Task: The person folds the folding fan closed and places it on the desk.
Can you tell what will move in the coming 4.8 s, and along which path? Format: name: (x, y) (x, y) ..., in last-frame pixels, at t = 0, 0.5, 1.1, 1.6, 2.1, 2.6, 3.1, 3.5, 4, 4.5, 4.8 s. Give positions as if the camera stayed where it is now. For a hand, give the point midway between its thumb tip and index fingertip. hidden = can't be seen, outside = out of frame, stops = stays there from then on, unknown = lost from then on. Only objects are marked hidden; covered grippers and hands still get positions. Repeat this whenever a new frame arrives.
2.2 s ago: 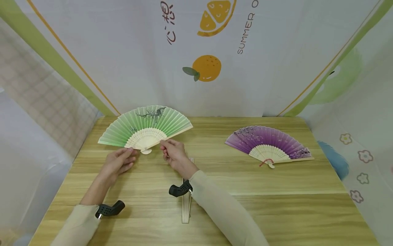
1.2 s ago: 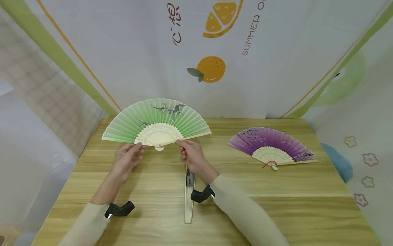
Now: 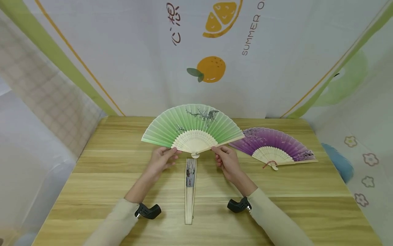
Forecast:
green folding fan: (193, 128) (200, 131) (201, 132) (201, 136) (201, 138) (201, 140) (201, 141) stops
left hand: (174, 150) (180, 150) (183, 150) (185, 152) (187, 153) (190, 155) (191, 155) (191, 155) (193, 155) stops
right hand: (210, 150) (214, 152) (213, 152) (212, 154) (211, 154) (209, 154) (208, 156) (208, 156) (206, 156) stops

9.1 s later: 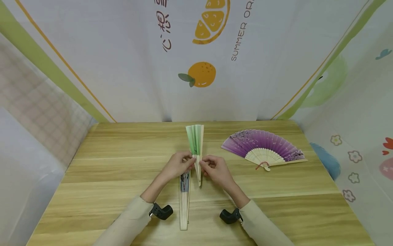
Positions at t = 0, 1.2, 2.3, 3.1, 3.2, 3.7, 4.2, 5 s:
green folding fan: (196, 151) (198, 153) (200, 154) (200, 155) stops

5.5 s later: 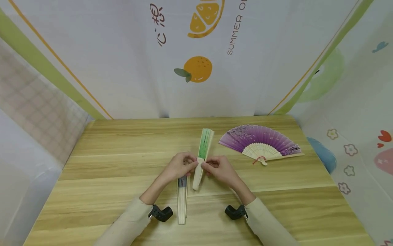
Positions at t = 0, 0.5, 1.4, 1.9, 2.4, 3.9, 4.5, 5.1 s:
green folding fan: (202, 157) (204, 161) (204, 178) (205, 181) (204, 177) stops
left hand: (195, 163) (196, 168) (197, 183) (196, 181) (204, 170) (243, 164) (246, 161) (249, 162)
right hand: (199, 165) (199, 169) (203, 183) (207, 186) (221, 175) (270, 164) (268, 161) (271, 158)

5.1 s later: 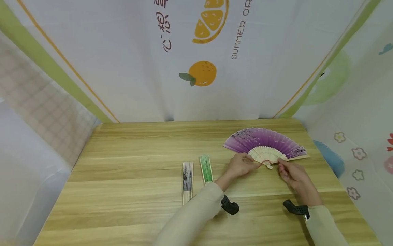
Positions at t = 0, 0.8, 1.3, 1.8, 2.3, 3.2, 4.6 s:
purple folding fan: (265, 146) (270, 141) (274, 136) (267, 130) (254, 125) (228, 118) (210, 129)
left hand: (254, 165) (253, 166) (252, 165) (250, 157) (237, 146) (210, 139) (190, 152)
right hand: (277, 162) (278, 159) (284, 155) (280, 151) (267, 149) (246, 143) (229, 151)

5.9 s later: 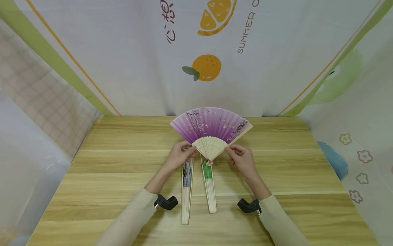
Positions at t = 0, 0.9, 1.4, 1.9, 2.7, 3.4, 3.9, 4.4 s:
left hand: (193, 149) (196, 148) (196, 148) (198, 149) (201, 149) (203, 150) stops
right hand: (223, 150) (220, 149) (218, 150) (216, 149) (212, 149) stops

